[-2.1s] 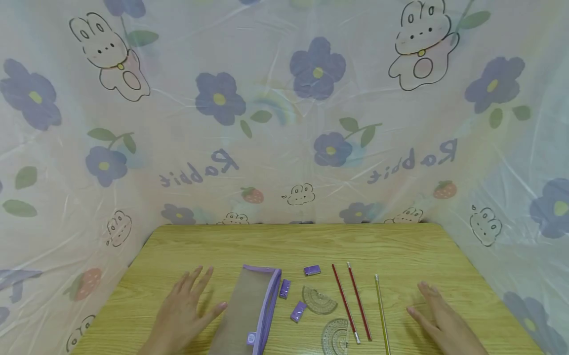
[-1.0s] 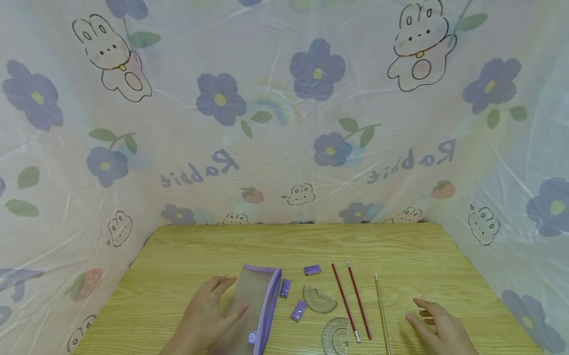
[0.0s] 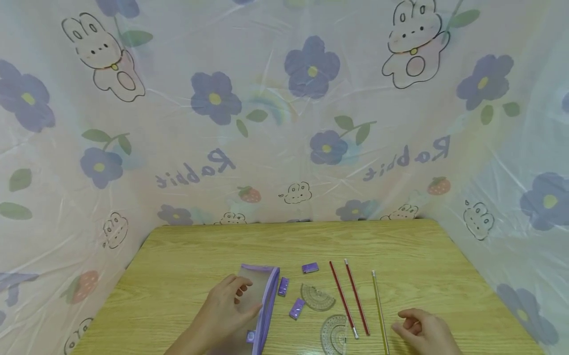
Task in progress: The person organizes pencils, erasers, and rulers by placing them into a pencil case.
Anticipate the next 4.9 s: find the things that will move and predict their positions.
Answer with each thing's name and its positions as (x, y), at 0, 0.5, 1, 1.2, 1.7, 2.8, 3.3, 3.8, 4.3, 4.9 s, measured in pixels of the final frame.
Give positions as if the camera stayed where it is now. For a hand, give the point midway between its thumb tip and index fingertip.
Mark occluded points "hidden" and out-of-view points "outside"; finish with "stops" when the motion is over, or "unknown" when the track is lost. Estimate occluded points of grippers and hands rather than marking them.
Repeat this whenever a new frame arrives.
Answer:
left hand: (259, 299) (264, 299) (269, 300) (270, 299) (271, 301) (273, 305) (272, 304) (267, 306) stops
right hand: (398, 322) (396, 332) (393, 340) (392, 343) (390, 347) (395, 345) (395, 344) stops

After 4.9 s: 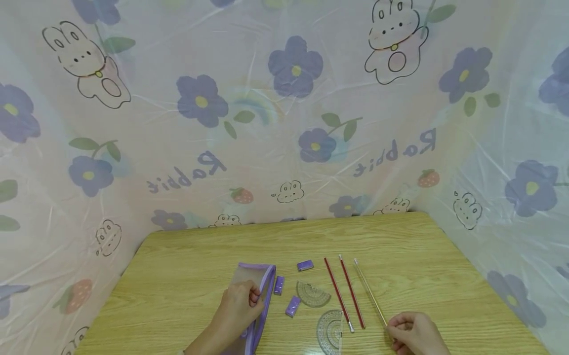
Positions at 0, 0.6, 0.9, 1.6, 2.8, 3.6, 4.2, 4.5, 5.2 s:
gold pencil: (373, 298) (368, 297) (369, 297) (362, 297) (343, 298) (326, 297) (320, 302) (316, 303) (308, 304)
right hand: (391, 333) (386, 332) (386, 331) (381, 330) (361, 330) (348, 329) (342, 330) (339, 332) (330, 331)

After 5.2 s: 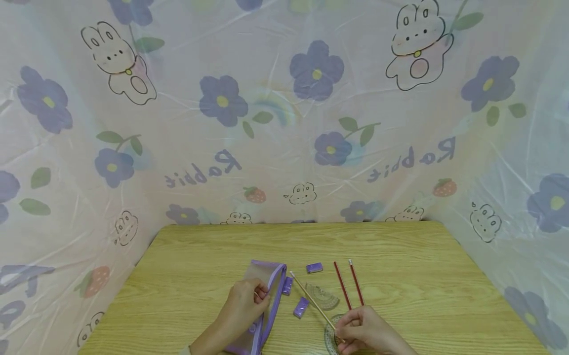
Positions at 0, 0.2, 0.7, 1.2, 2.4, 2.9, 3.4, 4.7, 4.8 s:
gold pencil: (317, 306) (314, 307) (310, 307) (305, 305) (295, 305) (290, 305) (285, 306) (279, 309) (279, 309)
right hand: (338, 335) (336, 335) (332, 335) (323, 331) (309, 328) (304, 327) (298, 327) (291, 328) (291, 328)

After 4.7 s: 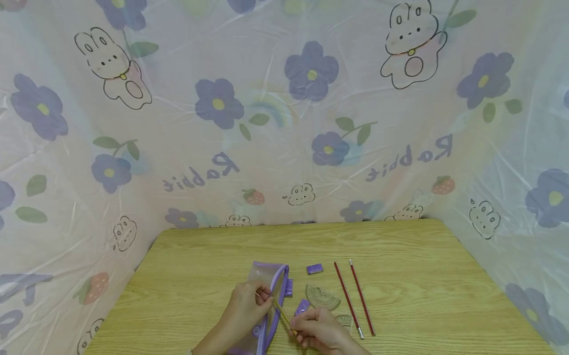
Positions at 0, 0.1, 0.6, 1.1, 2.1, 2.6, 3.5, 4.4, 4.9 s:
right hand: (291, 330) (291, 330) (288, 331) (285, 330) (276, 327) (272, 331) (281, 319) (300, 312) (309, 309)

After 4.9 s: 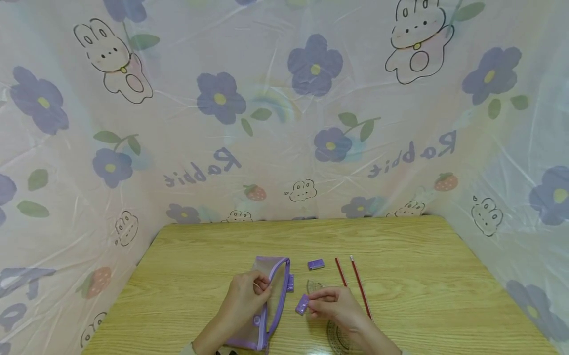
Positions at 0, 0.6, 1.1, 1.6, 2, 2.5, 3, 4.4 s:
right hand: (310, 305) (322, 298) (336, 295) (349, 294) (360, 295) (370, 299) (378, 308) (376, 319)

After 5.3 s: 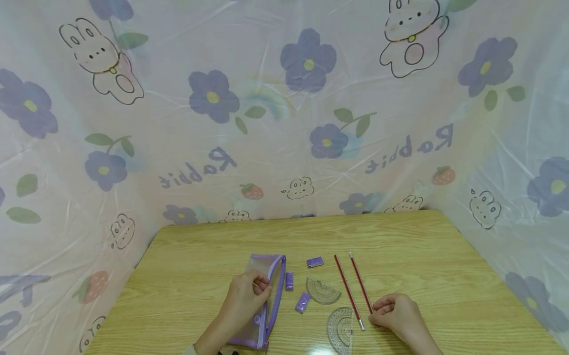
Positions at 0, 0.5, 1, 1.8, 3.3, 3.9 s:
red pencil: (362, 288) (362, 288) (361, 289) (365, 288) (358, 282) (350, 285)
right hand: (376, 318) (376, 319) (377, 319) (377, 315) (372, 310) (365, 315)

